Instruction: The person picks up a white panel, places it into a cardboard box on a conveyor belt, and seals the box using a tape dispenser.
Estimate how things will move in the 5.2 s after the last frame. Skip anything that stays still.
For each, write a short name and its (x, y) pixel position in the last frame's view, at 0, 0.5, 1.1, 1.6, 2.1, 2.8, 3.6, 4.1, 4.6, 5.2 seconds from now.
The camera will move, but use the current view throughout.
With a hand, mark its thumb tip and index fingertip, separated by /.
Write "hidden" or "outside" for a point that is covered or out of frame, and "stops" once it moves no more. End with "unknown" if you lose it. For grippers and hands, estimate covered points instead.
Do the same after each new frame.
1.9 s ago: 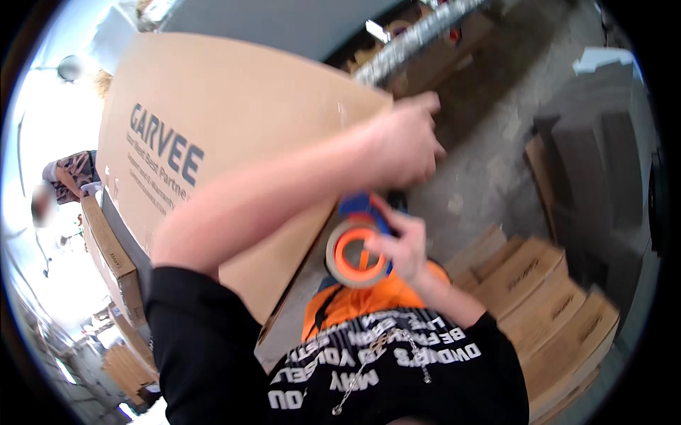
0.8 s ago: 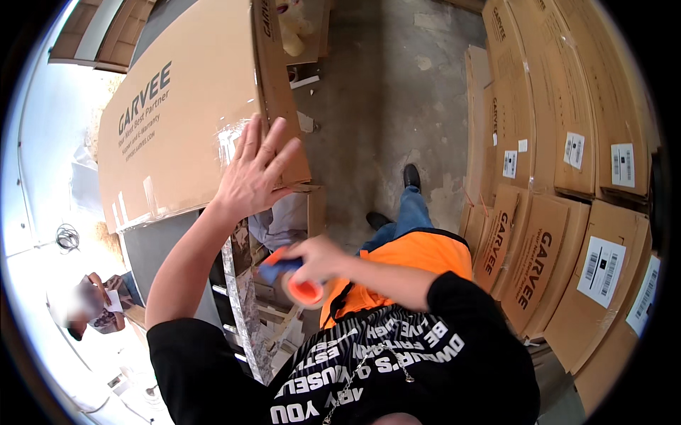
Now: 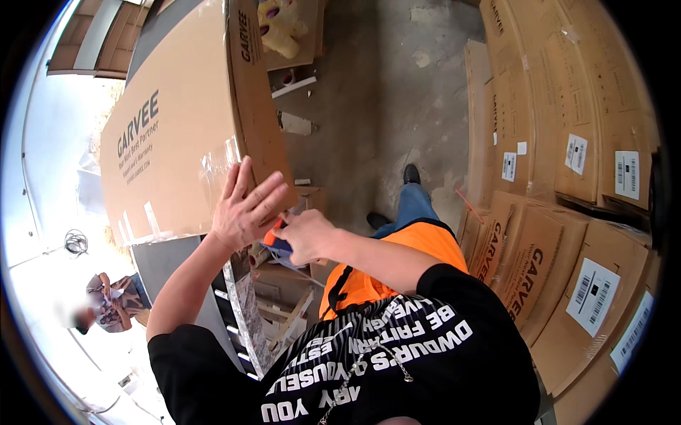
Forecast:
blue and orange tape dispenser: (281, 240) (346, 190) (259, 50) (333, 123) (270, 30) (145, 36) (192, 76) (192, 76) (154, 105) (171, 79)
large GARVEE cardboard box: (191, 133) (191, 133) (191, 133) (191, 133) (206, 172) (139, 115) (144, 134) (154, 136) (158, 134) (158, 144)
left hand: (274, 218)/(283, 181) (283, 249)/(302, 227) (257, 11)/(210, 14) (241, 16)/(210, 28) (248, 275)/(255, 306) outside/(237, 11) (216, 302)/(223, 294) (260, 77)/(251, 92) (164, 208)/(167, 234) (151, 234)/(160, 248)
right hand: (295, 252)/(279, 237) (361, 148)/(333, 161) (241, 15)/(227, 34) (323, 63)/(295, 96) (251, 5)/(235, 12) (141, 22)/(133, 32) (212, 16)/(212, 5) (132, 47)/(137, 51) (138, 95)/(136, 96) (221, 71)/(217, 47)

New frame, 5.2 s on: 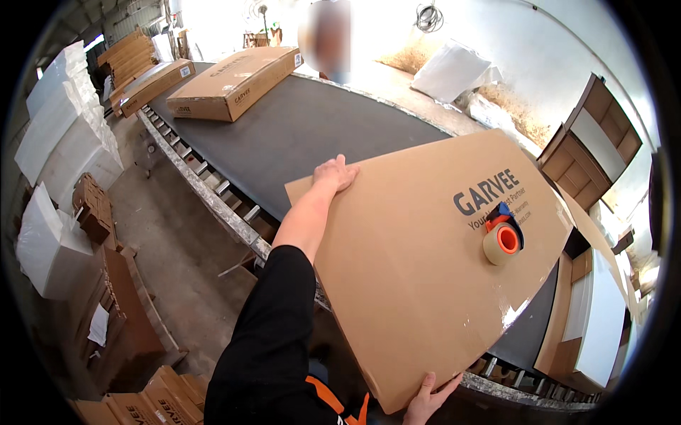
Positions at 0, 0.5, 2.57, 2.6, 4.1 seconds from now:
blue and orange tape dispenser: (503, 236) (503, 236) (499, 365) (497, 360) (328, 384)
large GARVEE cardboard box: (431, 255) (450, 305) (431, 272) stops
left hand: (358, 168)/(340, 163) (342, 292)/(313, 286) (447, 396)/(482, 371) (448, 394)/(482, 369) (296, 337)/(336, 328)
right hand: (430, 374)/(462, 369) (485, 414)/(499, 402) (530, 394)/(543, 376) (528, 391)/(540, 375) (288, 389)/(307, 390)

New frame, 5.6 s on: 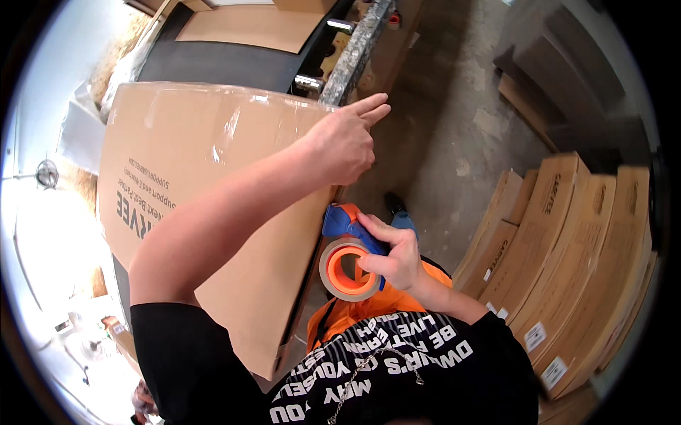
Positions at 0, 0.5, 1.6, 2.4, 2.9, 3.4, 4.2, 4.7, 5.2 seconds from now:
blue and orange tape dispenser: (350, 257) (297, 375) (267, 362) (393, 323) (385, 197) (398, 233) (437, 190) (488, 68) outside
large GARVEE cardboard box: (218, 202) (218, 202) (218, 202) (218, 202) (218, 202) (218, 202) (189, 219) (132, 135) (132, 135)
large GARVEE cardboard box: (250, 23) (250, 23) (250, 23) (250, 23) (250, 23) (250, 23) (250, 23) (250, 23) outside
left hand: (354, 164)/(347, 162) (295, 332)/(293, 317) (277, 369)/(276, 356) (302, 309)/(301, 276) (345, 226)/(305, 157) (361, 230)/(303, 168) (324, 229)/(304, 207) outside outside
right hand: (365, 260)/(358, 217) (302, 382)/(301, 358) (269, 371)/(268, 351) (395, 330)/(401, 308) (399, 195)/(376, 169) (404, 222)/(366, 225) (441, 191)/(433, 169) (490, 69)/(499, 63) outside

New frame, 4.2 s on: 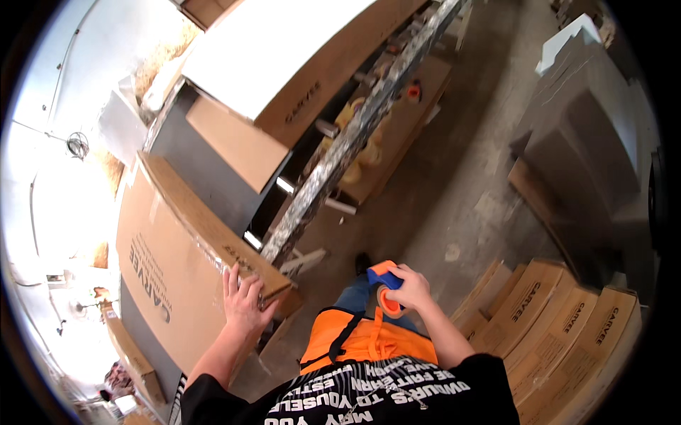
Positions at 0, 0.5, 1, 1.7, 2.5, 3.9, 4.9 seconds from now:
blue and orange tape dispenser: (388, 289) (475, 176) (502, 32) outside outside stops
large GARVEE cardboard box: (186, 260) (149, 199) stops
large GARVEE cardboard box: (287, 85) (287, 85) (321, 33) (304, 32) (280, 37) (284, 78) (268, 73)
white panel: (277, 42) (277, 42) (310, 22) (304, 43) (291, 55) stops
left hand: (274, 302)/(261, 284) (287, 87)/(270, 70) (328, 89)/(300, 63) (361, 85)/(327, 67) (292, 93)/(258, 96) (354, 32)/(330, 31) outside
right hand: (389, 292)/(391, 269) (475, 181)/(494, 168) (512, 40)/(509, 36) outside (399, 20)/(372, 7) outside (396, 23)/outside

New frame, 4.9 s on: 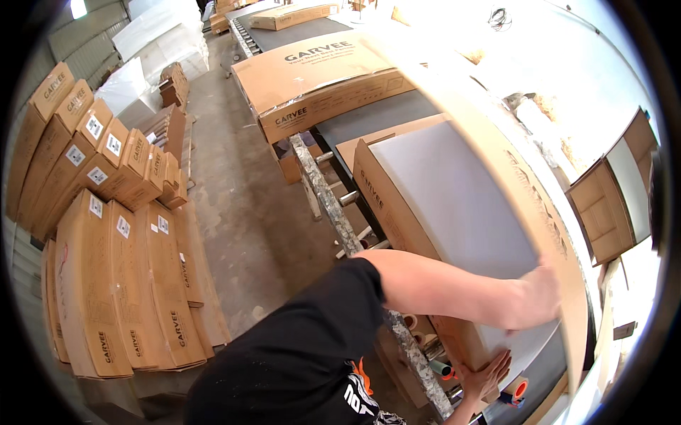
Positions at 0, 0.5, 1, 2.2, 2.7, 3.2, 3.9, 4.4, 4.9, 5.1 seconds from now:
blue and orange tape dispenser: (516, 391) (516, 391) (516, 391) (501, 374) outside (462, 366) (410, 375) (437, 240) (436, 224) (399, 248)
large GARVEE cardboard box: (473, 223) (482, 249) (474, 294) (435, 234) stops
left hand: (523, 311)/(537, 294) (433, 311)/(448, 302) (545, 233)/(545, 220) (418, 314)/(464, 319) (428, 320)/(464, 333) (433, 323)/(462, 339) (373, 212)/(416, 206) (380, 225)/(406, 227) (376, 213)/(400, 213) (374, 219)/(396, 222)
right hand: (462, 364)/(507, 351) (453, 378)/(472, 381) (460, 347)/(464, 346) (503, 387)/(491, 395) outside (461, 366)/(466, 363) (401, 382)/(425, 381) (446, 224)/(458, 236) (436, 218)/(464, 210) (409, 239)/(420, 252)

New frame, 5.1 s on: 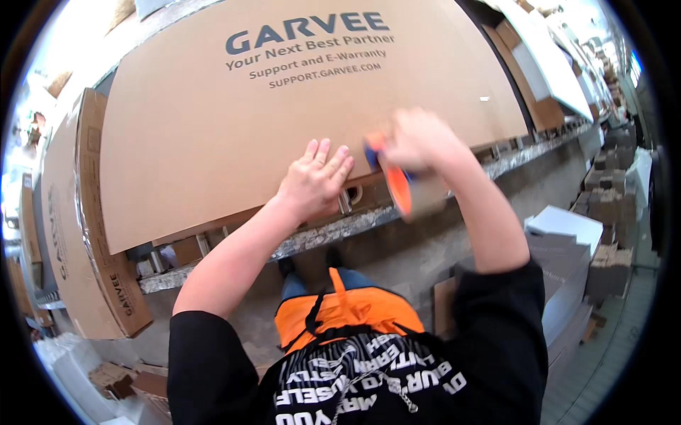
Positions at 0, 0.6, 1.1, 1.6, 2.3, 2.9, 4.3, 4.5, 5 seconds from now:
blue and orange tape dispenser: (396, 175) (383, 218) (349, 206) (341, 210) (344, 212) (338, 202) (401, 178) (393, 215) (379, 213)
left hand: (331, 191)/(347, 166) (330, 198)/(324, 152) (326, 185)/(321, 174) (323, 177)/(323, 166) (325, 191)/(323, 182) (323, 182)/(323, 181) (331, 188)/(342, 149) (334, 188)/(344, 151) (321, 192)/(327, 149)
right hand: (391, 161)/(402, 150) (407, 213)/(373, 190) (370, 208)/(344, 188) (358, 211)/(341, 195) (362, 212)/(344, 188) (359, 202)/(343, 183) (402, 179)/(405, 170) (398, 221)/(404, 212) (378, 215)/(380, 196)

